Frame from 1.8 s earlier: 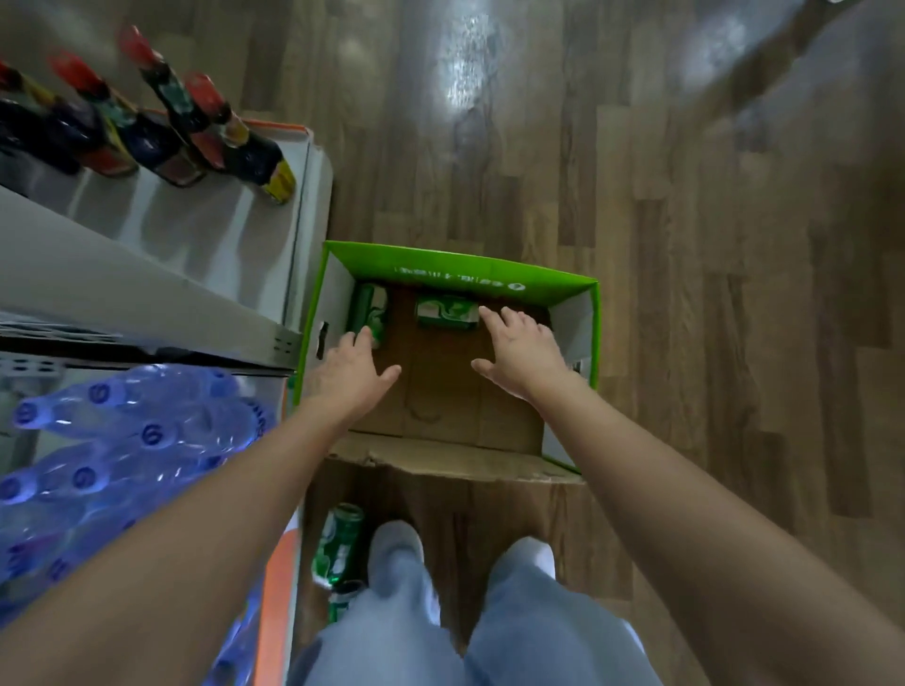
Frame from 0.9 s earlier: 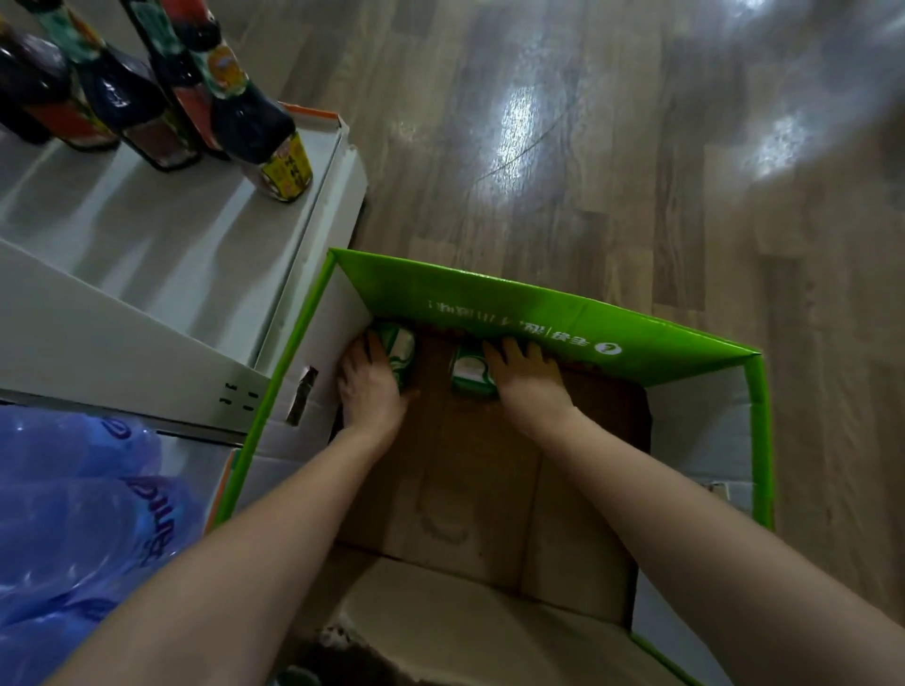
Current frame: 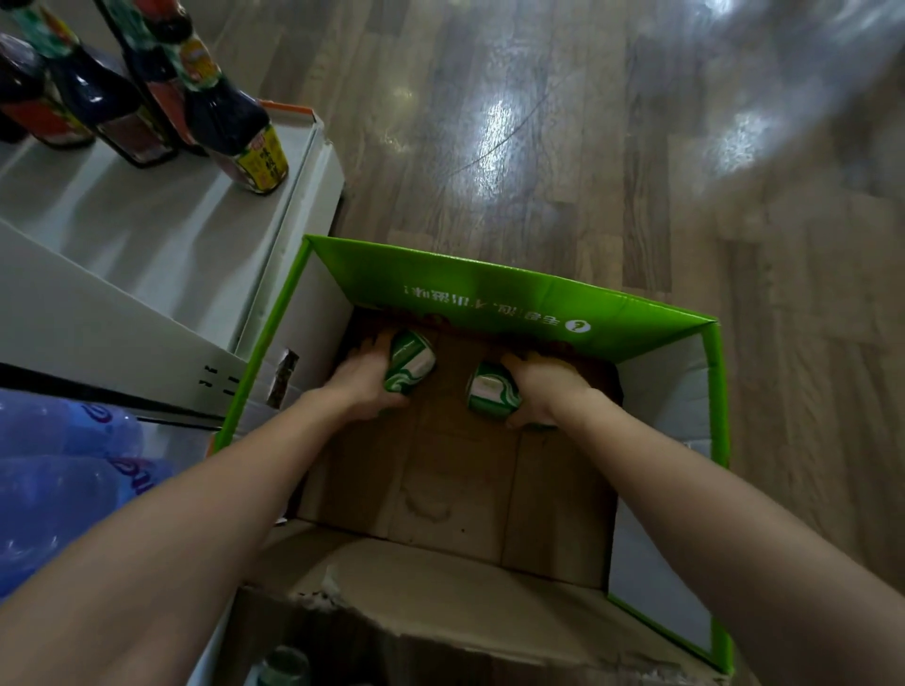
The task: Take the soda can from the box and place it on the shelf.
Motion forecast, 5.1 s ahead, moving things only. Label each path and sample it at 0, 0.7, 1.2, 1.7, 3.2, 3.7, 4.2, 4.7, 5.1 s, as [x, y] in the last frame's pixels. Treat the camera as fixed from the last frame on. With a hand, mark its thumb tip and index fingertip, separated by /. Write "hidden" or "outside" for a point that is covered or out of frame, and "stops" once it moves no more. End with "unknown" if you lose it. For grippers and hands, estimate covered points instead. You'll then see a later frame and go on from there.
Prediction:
green soda can: [406, 362] [429, 445] hidden hidden hidden hidden hidden hidden hidden
green soda can: [496, 392] [662, 449] hidden hidden hidden hidden hidden hidden hidden
left hand: [408, 403]/[395, 327] [390, 517]/[441, 360] unknown
right hand: [505, 426]/[502, 356] [689, 536]/[639, 359] unknown

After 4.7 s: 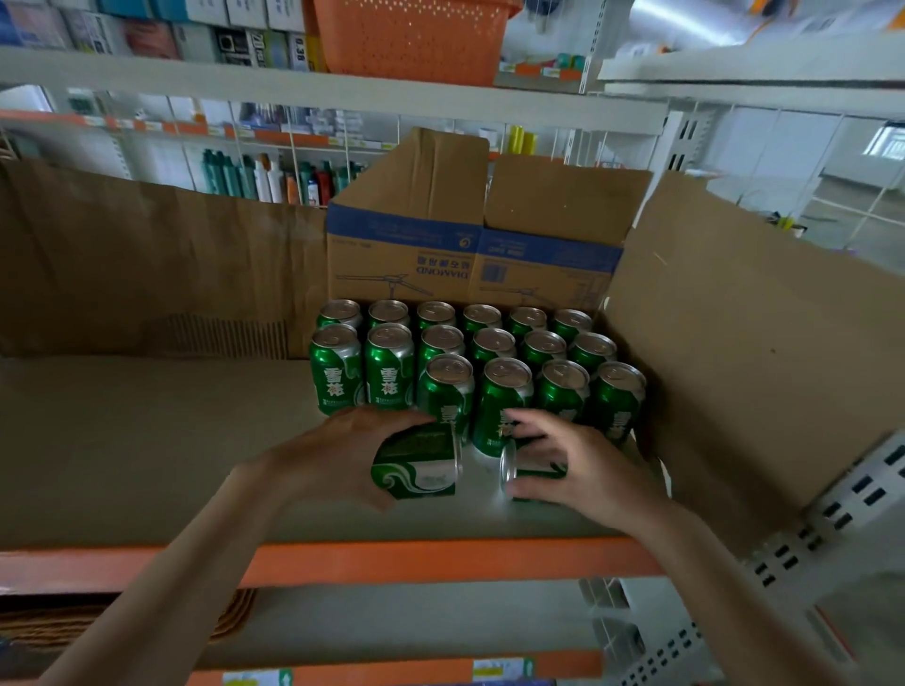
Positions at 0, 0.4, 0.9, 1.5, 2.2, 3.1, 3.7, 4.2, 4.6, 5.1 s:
green soda can: [416, 461] [460, 458] [465, 424] [451, 444] [471, 451] [460, 433] [447, 452] [424, 445] [396, 419] [389, 409]
green soda can: [542, 470] [575, 464] stops
left hand: [396, 492]/[438, 404] [433, 494]/[471, 410] [458, 461]/[437, 368] [457, 423]/[445, 373] [469, 405]/[484, 364] [477, 382]/[458, 343] [482, 385]/[479, 377] [449, 398]/[455, 373] [425, 398]/[426, 362] [406, 389]/[414, 348]
right hand: [498, 495]/[497, 406] [461, 462]/[465, 437] [501, 447]/[477, 435] [456, 482]/[450, 441] [462, 506]/[471, 439] [449, 483]/[464, 436] [444, 486]/[446, 449] [434, 503]/[448, 444] [436, 531]/[436, 465] [432, 496]/[437, 521]

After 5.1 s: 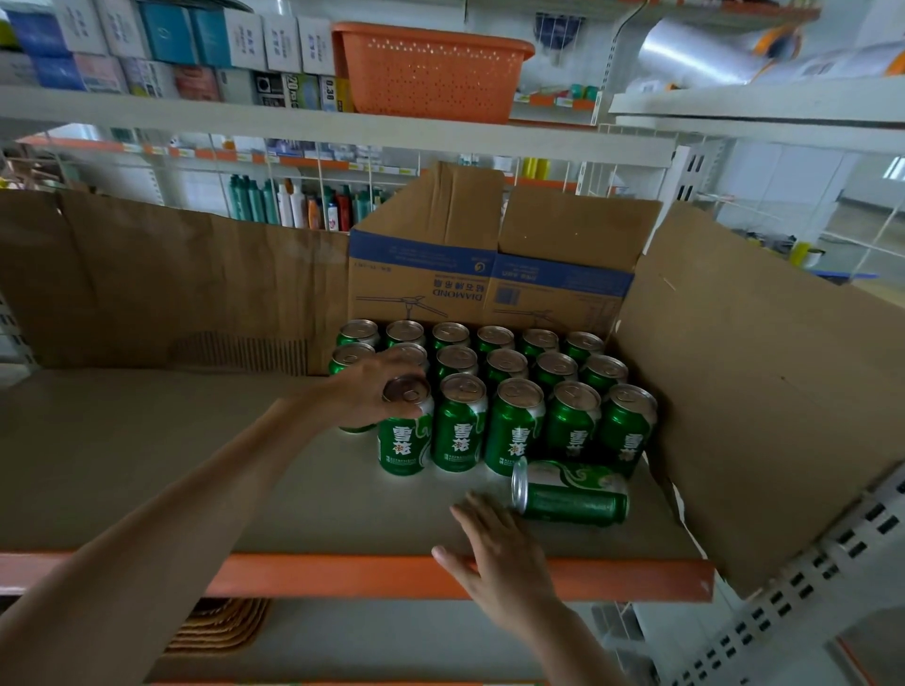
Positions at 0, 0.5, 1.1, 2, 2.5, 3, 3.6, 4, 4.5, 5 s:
green soda can: [570, 492] [570, 492] [570, 492] [554, 491] [512, 501] [504, 498] [505, 493] [504, 502] [510, 490] [515, 481]
left hand: [421, 409]/[429, 369] [417, 411]/[424, 367] [429, 491]/[443, 446] [428, 540]/[437, 491] [480, 541]/[470, 462] [483, 523]/[470, 471] [483, 534]/[466, 471] [501, 549]/[492, 472] [511, 528]/[492, 474] [523, 529]/[495, 453]
right hand: [444, 515]/[449, 541] [441, 515]/[445, 538] [444, 541]/[447, 501] [562, 554]/[559, 469] [508, 561]/[506, 465] [497, 542]/[502, 453] [540, 514]/[539, 462] [519, 507]/[518, 445] [522, 483]/[512, 438] [515, 468]/[511, 430]

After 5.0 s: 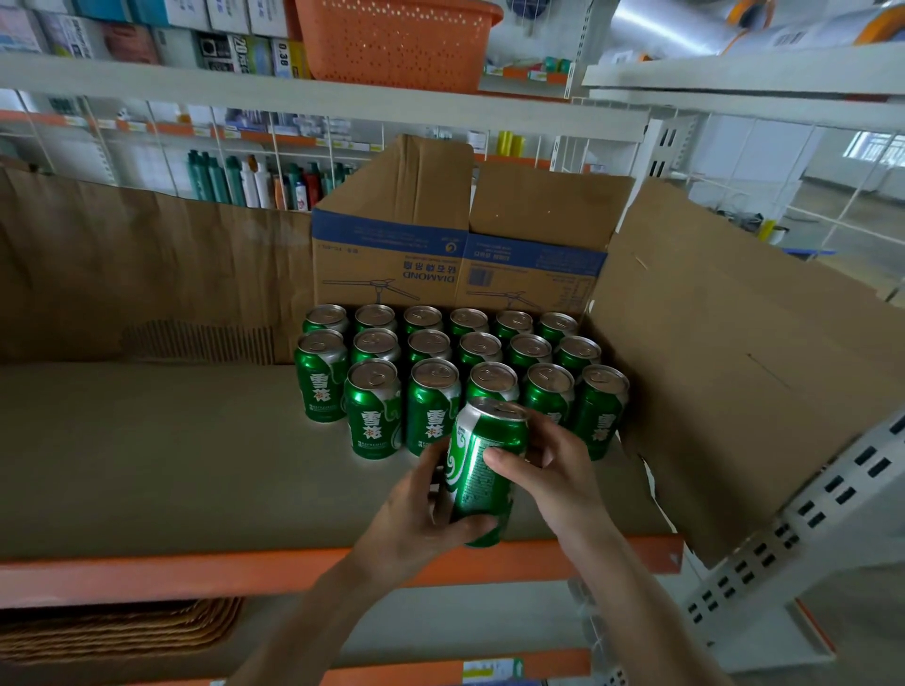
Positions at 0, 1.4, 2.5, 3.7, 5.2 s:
green soda can: [484, 471] [473, 483] [328, 451] [316, 416] [312, 412]
left hand: [496, 515]/[468, 439] [484, 432]/[480, 389] [357, 419]/[365, 378] [326, 402]/[334, 352] [359, 546]/[355, 506]
right hand: [486, 455]/[483, 415] [474, 488]/[482, 417] [476, 506]/[486, 471] [479, 515]/[489, 500] [434, 524]/[458, 548]

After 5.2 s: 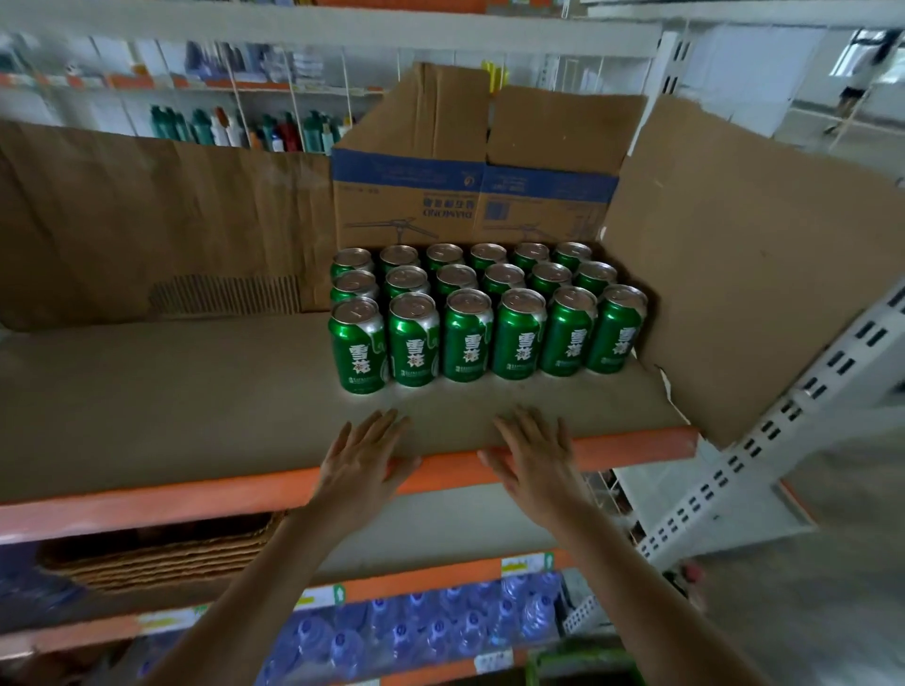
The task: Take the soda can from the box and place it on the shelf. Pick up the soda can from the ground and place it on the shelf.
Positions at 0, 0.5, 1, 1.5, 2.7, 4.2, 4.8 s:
left hand: [422, 455]/[406, 429] [434, 520]/[413, 456] [467, 662]/[440, 579] outside/[407, 657] outside outside outside
right hand: [484, 434]/[501, 457] [515, 519]/[522, 451] [543, 651]/[544, 557] outside/[505, 632] outside outside outside

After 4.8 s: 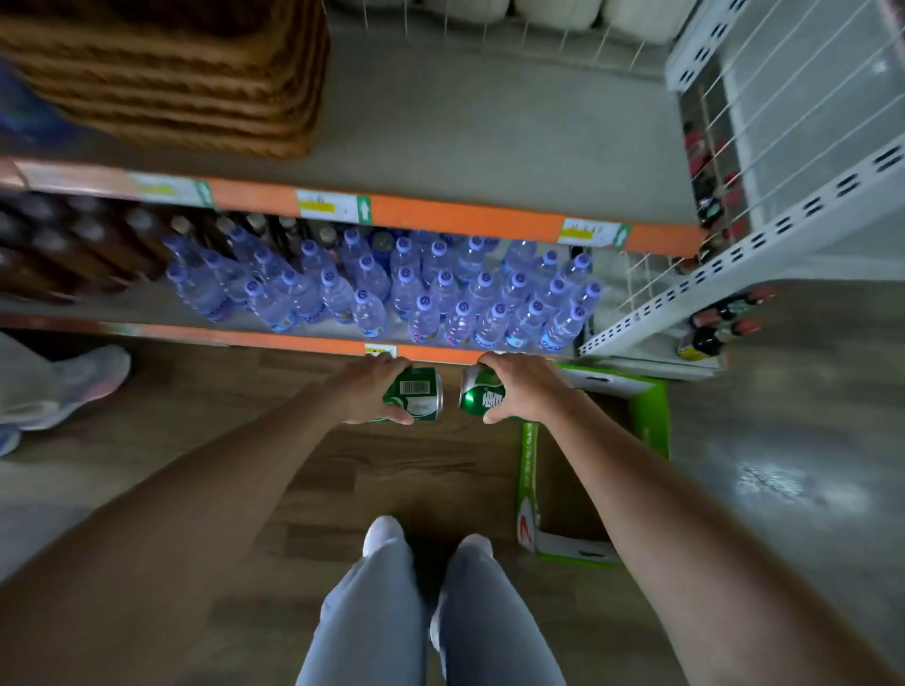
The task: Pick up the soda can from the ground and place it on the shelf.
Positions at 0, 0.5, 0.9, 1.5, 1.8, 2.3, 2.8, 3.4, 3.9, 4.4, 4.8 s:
green soda can: [412, 393] [402, 331] [312, 222] hidden hidden outside outside hidden hidden hidden hidden
green soda can: [485, 392] [529, 344] [537, 300] outside outside outside outside outside outside outside hidden
left hand: [413, 422]/[411, 363] [418, 375]/[419, 278] [379, 318]/[399, 184] outside outside outside outside unknown
right hand: [481, 420]/[480, 353] [514, 387]/[521, 281] [508, 363]/[524, 222] outside outside outside outside outside outside outside outside

